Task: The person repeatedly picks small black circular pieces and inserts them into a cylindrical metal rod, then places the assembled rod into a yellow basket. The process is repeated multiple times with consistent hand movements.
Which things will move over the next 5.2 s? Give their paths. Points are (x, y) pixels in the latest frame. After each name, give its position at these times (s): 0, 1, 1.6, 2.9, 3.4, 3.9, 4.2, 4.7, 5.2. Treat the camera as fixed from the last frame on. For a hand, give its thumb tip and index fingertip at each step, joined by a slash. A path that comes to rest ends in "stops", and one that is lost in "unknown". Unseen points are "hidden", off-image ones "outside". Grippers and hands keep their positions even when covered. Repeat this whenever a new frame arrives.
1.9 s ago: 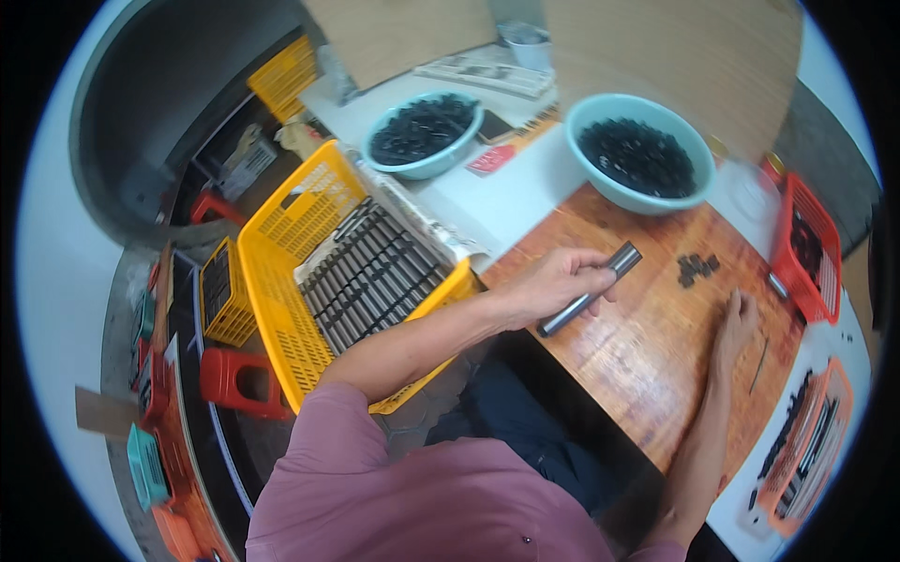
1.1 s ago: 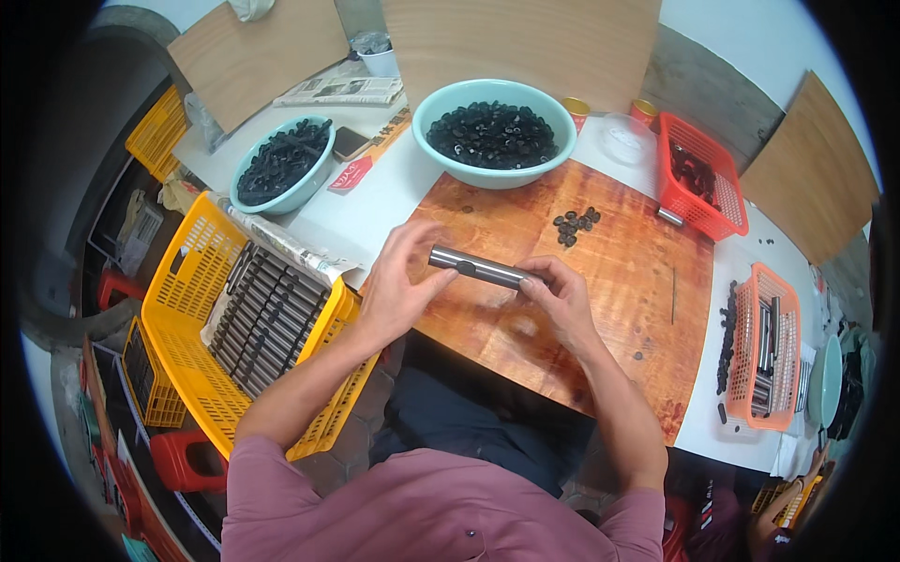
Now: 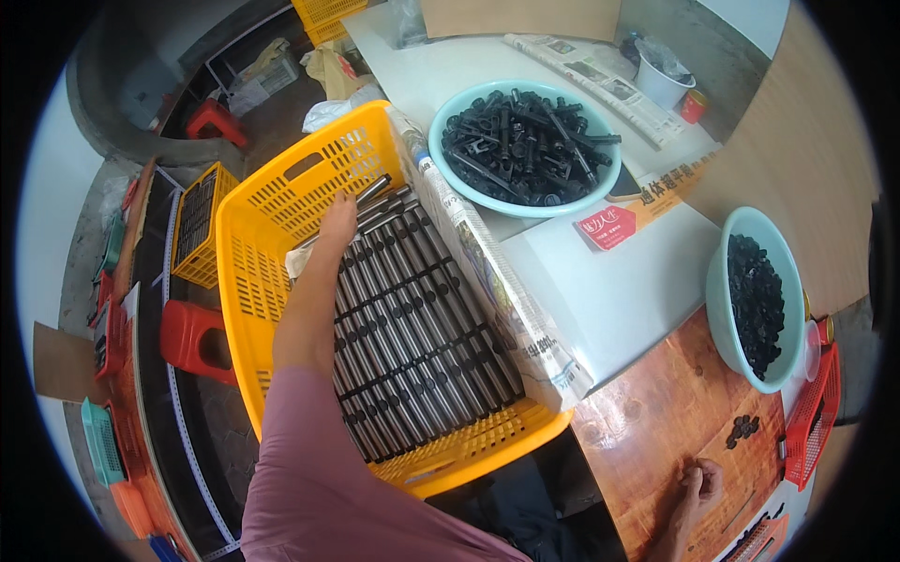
metal cylindrical rod: (364, 195) (368, 199) (375, 197) (383, 191) (392, 189) (377, 194) stops
left hand: (349, 212)/(350, 203) (334, 206)/(336, 199) (348, 212)/(338, 214) (378, 205)/(381, 188) (380, 205)/(385, 186) (346, 201)/(353, 186) (329, 215)/(337, 199) (358, 220)/(374, 194) (344, 210)/(354, 191)

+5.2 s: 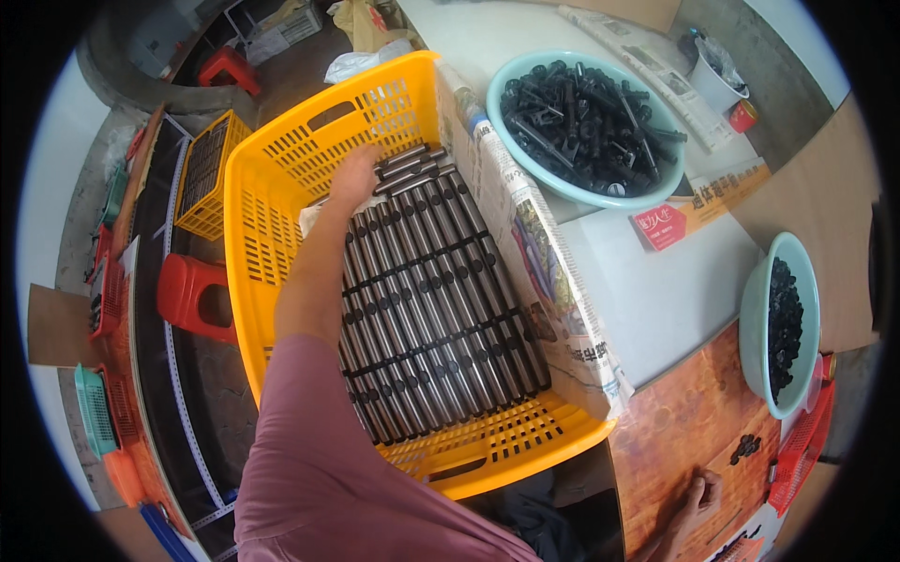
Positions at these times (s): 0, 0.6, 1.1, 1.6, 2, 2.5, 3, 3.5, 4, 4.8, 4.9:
metal cylindrical rod: hidden hidden hidden hidden hidden hidden hidden outside outside (735, 472) (731, 468)
left hand: (369, 168)/(382, 148) (374, 180)/(394, 154) (362, 172)/(376, 153) (370, 176)/(368, 171) (357, 113)/(349, 109) (838, 266)/(843, 254) (740, 450)/(742, 446) (736, 441)/(736, 438) (737, 450)/(736, 446) (740, 464)/(744, 459) (740, 464)/(744, 456)
right hand: (700, 478)/(698, 476) (702, 478)/(700, 477) (701, 478)/(699, 476) (703, 472)/(699, 473) (688, 468)/(687, 464) (706, 467)/(712, 456) (733, 558)/(737, 552) (717, 560)/outside (728, 561)/(721, 559) (699, 502)/(715, 493) (704, 500)/(718, 491)

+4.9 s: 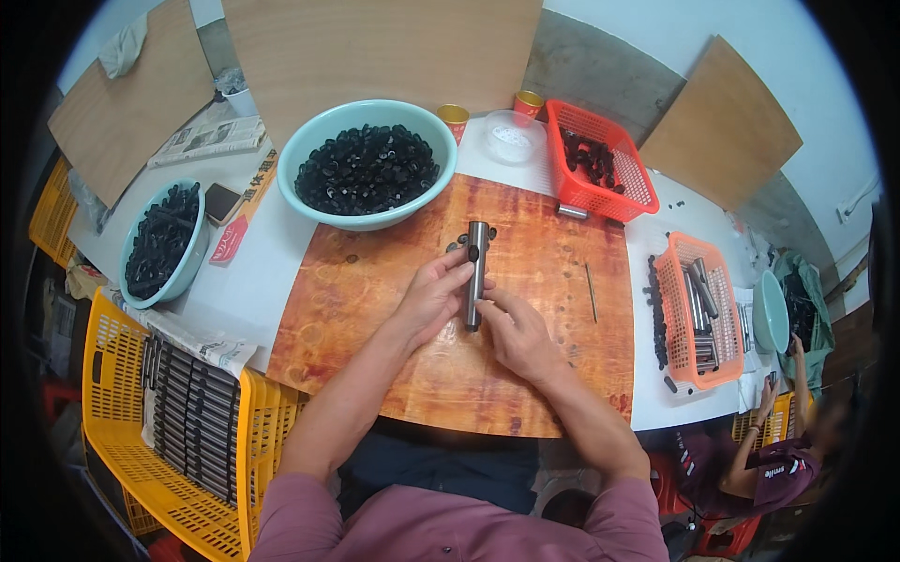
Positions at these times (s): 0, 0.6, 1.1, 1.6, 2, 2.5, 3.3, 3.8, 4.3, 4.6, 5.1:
metal cylindrical rod: (475, 275) (470, 283) (472, 285) (437, 259) (438, 257) (464, 271) (469, 275) (484, 286) (493, 298) (495, 300) (480, 307)
small black circular piece: hidden hidden hidden hidden hidden (509, 256) (508, 286) (511, 289) (505, 281) (505, 283) hidden
left hand: (471, 264)/(480, 253) (472, 270)/(479, 258) (474, 270)/(480, 260) (428, 239)/(443, 236) (429, 237)/(445, 234) (458, 257)/(472, 245) (464, 259)/(476, 248) (478, 273)/(493, 257) (495, 287)/(507, 264) (497, 288)/(508, 266) (481, 274)/(503, 284)
right hand: (492, 320)/(481, 303) (521, 297)/(522, 289) (574, 278)/(577, 274) (506, 261)/(505, 236) (507, 265)/(494, 238) (512, 262)/(513, 252) (514, 293)/(514, 278) (518, 294)/(519, 280) (511, 294)/(516, 275) (511, 291)/(514, 275) (510, 286)/(522, 263)

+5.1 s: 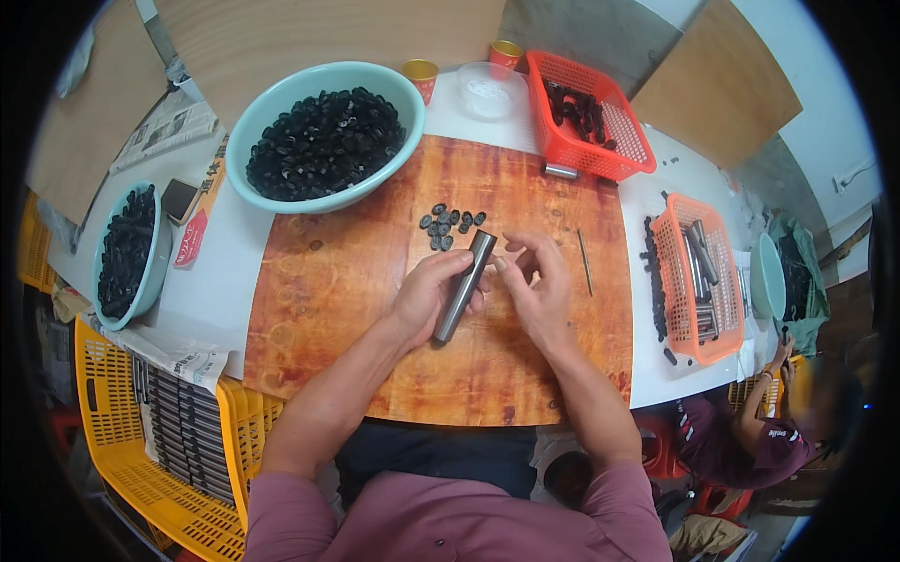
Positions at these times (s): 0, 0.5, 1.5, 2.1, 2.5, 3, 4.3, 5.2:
metal cylindrical rod: (464, 288) (460, 302) (478, 288) (473, 272) (458, 285) (455, 296) (462, 309) (475, 317)
left hand: (464, 252)/(489, 260) (473, 262)/(487, 278) (488, 274)/(495, 290) (480, 284)/(476, 266) (463, 300)/(455, 280) (452, 310)/(457, 282) (459, 325)/(464, 302) (472, 336)/(469, 314)
right hand: (497, 263)/(509, 236) (491, 260)/(488, 244) (513, 251)/(517, 223) (506, 248)/(499, 242) (491, 271)/(486, 264) (485, 292)/(482, 277) (462, 252)/(472, 257) (471, 260)/(483, 266)

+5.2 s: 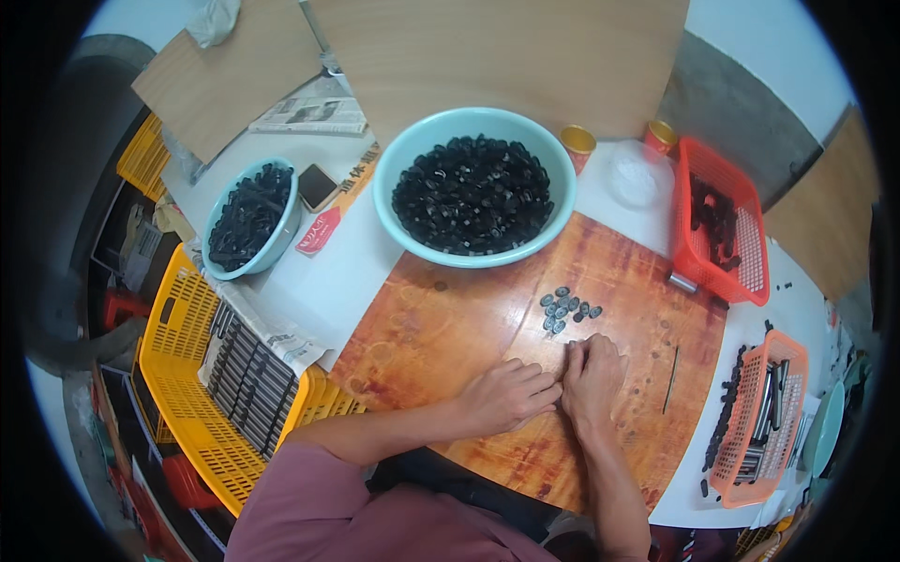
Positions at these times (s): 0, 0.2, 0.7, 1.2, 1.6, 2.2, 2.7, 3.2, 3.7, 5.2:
metal cylindrical rod: (557, 396) (563, 393) (573, 379) (581, 364) (517, 382) (522, 396) (520, 400) (545, 379) (548, 385) (526, 394)
left hand: (547, 412)/(553, 393) (557, 406)/(559, 388) (557, 404)/(551, 391) (565, 372)/(562, 355) (517, 353)/(542, 363) (540, 369)/(548, 383) (539, 390)/(550, 383) (534, 391)/(552, 371) (538, 399)/(547, 383) (530, 405)/(532, 391)
right hand: (574, 344)/(582, 353) (585, 340)/(590, 350) (594, 339)/(597, 345) (629, 327)/(621, 329) (607, 326)/(602, 330) (601, 328)/(598, 332) (594, 333)/(585, 338) (565, 372)/(566, 364) (567, 350)/(571, 350) (554, 339)/(567, 338)

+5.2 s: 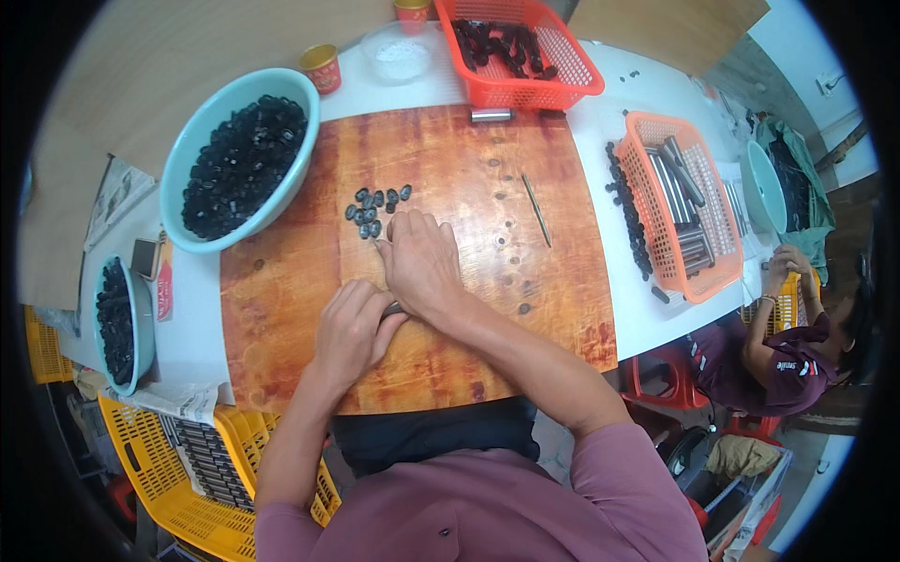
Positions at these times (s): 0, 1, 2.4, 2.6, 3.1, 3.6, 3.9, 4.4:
metal cylindrical rod: (391, 308) (325, 298) (177, 463) (182, 461) stops
left hand: (402, 315)/(392, 302) (298, 260)/(335, 251) (174, 450)/(167, 444) (178, 446)/(172, 442) (189, 454)/(181, 448) stops
right hand: (385, 239)/(397, 230) (410, 203)/(413, 207) (398, 206)/(419, 198) (441, 185)/(464, 178) (451, 183)/(459, 160) unknown

